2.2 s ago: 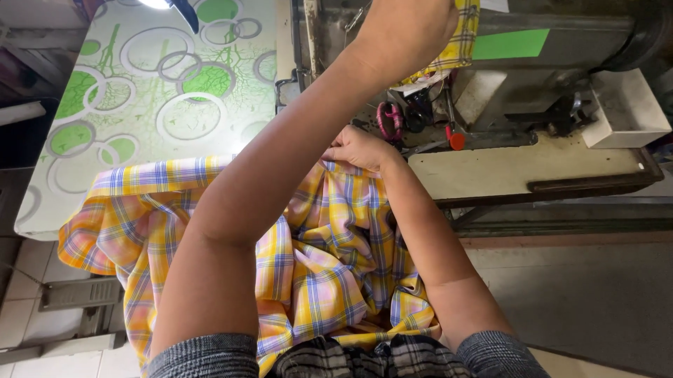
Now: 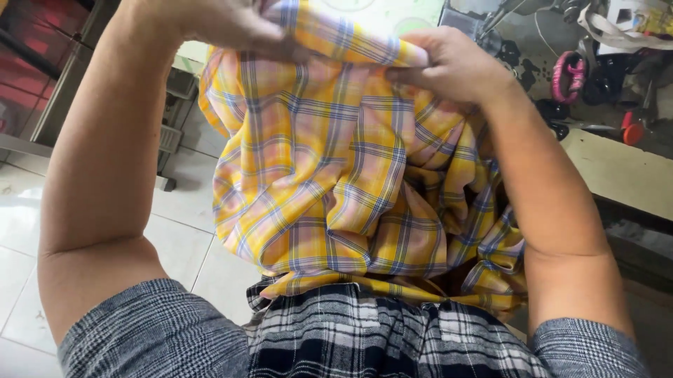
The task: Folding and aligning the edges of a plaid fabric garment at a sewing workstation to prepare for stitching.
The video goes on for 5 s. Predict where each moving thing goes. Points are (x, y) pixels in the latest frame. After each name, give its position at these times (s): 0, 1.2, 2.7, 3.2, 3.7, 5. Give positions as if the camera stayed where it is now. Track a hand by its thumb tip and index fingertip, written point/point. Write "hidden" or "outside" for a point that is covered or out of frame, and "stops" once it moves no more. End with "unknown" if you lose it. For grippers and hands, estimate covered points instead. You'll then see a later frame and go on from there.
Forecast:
yellow plaid garment: (357, 168) (354, 173) (374, 181) (377, 191) (374, 244) (385, 188)
right hand: (390, 78)/(380, 68) (369, 94)/(386, 99) (403, 94)/(405, 81) (460, 128)/(463, 124) (521, 274)/(508, 244) (450, 115)/(444, 100)

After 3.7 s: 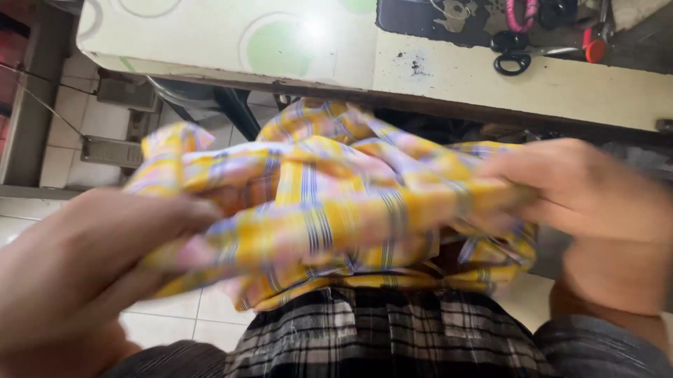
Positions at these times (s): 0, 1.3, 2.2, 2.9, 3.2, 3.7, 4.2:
yellow plaid garment: (342, 210) (354, 157) stops
left hand: (217, 236)/(237, 211) (208, 66)/(192, 57) (351, 43)/(336, 46) (351, 29)/(337, 38) (356, 42)/(346, 45) (344, 44)/(339, 53) (354, 34)/(342, 41)
right hand: (496, 212)/(480, 185) (407, 69)/(398, 55) (399, 68)/(397, 57) (396, 57)/(389, 46) (397, 50)/(388, 47) (402, 56)/(391, 53) (385, 47)/(389, 47)

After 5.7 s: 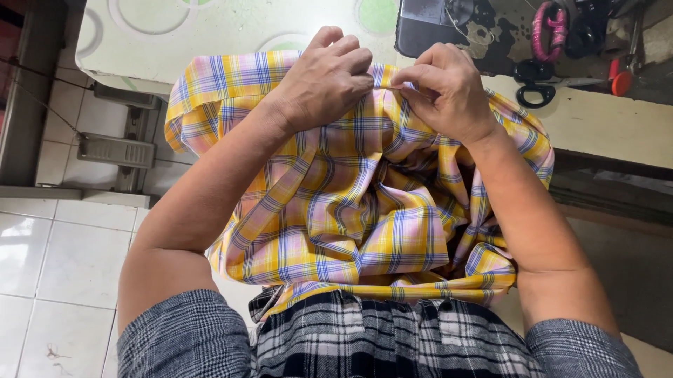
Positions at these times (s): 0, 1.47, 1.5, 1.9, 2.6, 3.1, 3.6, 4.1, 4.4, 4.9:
yellow plaid garment: (365, 182) (370, 181) (370, 181) (368, 180) (367, 192) (369, 198) (371, 199) (368, 203) (366, 202) (364, 199)
left hand: (373, 80)/(359, 85) (366, 82)/(348, 91) (370, 75)/(349, 82) (365, 94)/(364, 61) (355, 80)/(353, 73) (351, 86)/(335, 86) (362, 99)/(341, 97) (360, 97)/(338, 94) (362, 93)/(342, 94) (384, 177)/(402, 148)
right hand: (393, 87)/(395, 81) (386, 95)/(384, 90) (387, 94)/(384, 90) (391, 91)/(384, 93) (378, 98)/(372, 82) (380, 111)/(386, 100) (427, 132)/(412, 124) (380, 107)/(383, 102) (379, 108)/(373, 97) (386, 89)/(375, 85)

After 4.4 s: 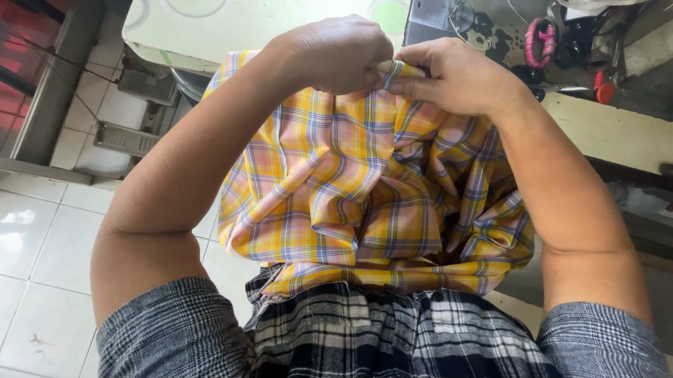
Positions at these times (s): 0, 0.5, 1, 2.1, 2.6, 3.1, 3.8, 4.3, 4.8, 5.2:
left hand: (374, 76)/(356, 76) (389, 158)/(407, 129) (366, 156)/(381, 142) (384, 81)/(392, 98) (384, 75)/(388, 93) (381, 84)/(387, 92) (385, 78)/(381, 67) (368, 74)/(358, 73) (371, 68)/(359, 68) (376, 71)/(364, 71)
right hand: (389, 86)/(384, 80) (395, 74)/(386, 72) (393, 76)/(383, 73) (390, 79)/(399, 82) (392, 76)/(383, 76) (391, 78)/(387, 77) (387, 80)/(401, 72) (423, 95)/(425, 85) (460, 109)/(453, 92) (390, 78)/(394, 63)

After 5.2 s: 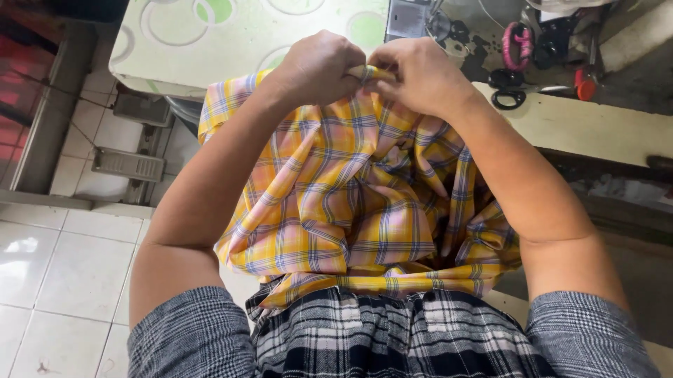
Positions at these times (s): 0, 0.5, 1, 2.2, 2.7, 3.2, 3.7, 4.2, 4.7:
left hand: (357, 82)/(344, 84) (357, 85)/(346, 89) (457, 26)/(465, 5) unknown
right hand: (369, 89)/(372, 74) (369, 89)/(378, 91) (384, 89)/(373, 77) (385, 85)/(389, 88) (382, 92)/(393, 93) (382, 95)/(389, 97) (383, 94)/(389, 94) (382, 94)/(383, 93) (381, 90)/(373, 90)

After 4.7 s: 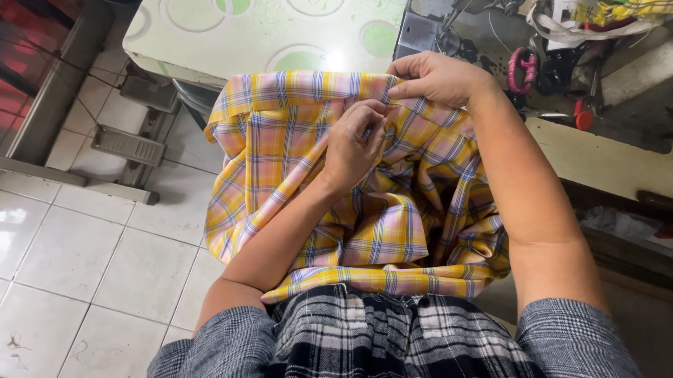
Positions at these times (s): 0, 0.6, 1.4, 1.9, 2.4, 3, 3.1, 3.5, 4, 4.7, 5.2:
yellow plaid garment: (365, 189) (363, 189) (352, 181) (357, 189) (343, 155) (341, 154) (343, 154) (344, 154) (342, 156) stops
left hand: (383, 121)/(381, 125) (381, 118)/(383, 122) (215, 120)/(204, 106) (205, 137)/(209, 122) outside (363, 42)/(367, 25) (370, 49)/(373, 35) (369, 36)/(365, 38) (366, 41)/(358, 43) (356, 39)/(347, 44) (350, 45)/(349, 45)
right hand: (387, 94)/(379, 94) (390, 95)/(381, 97) (365, 107)/(365, 75) (417, 115)/(404, 106) (419, 90)/(414, 82) (402, 77)/(405, 49) (405, 71)/(405, 51) (402, 63)/(394, 49) (399, 51)/(401, 50) (394, 61)/(395, 51) (356, 31)/(357, 74)

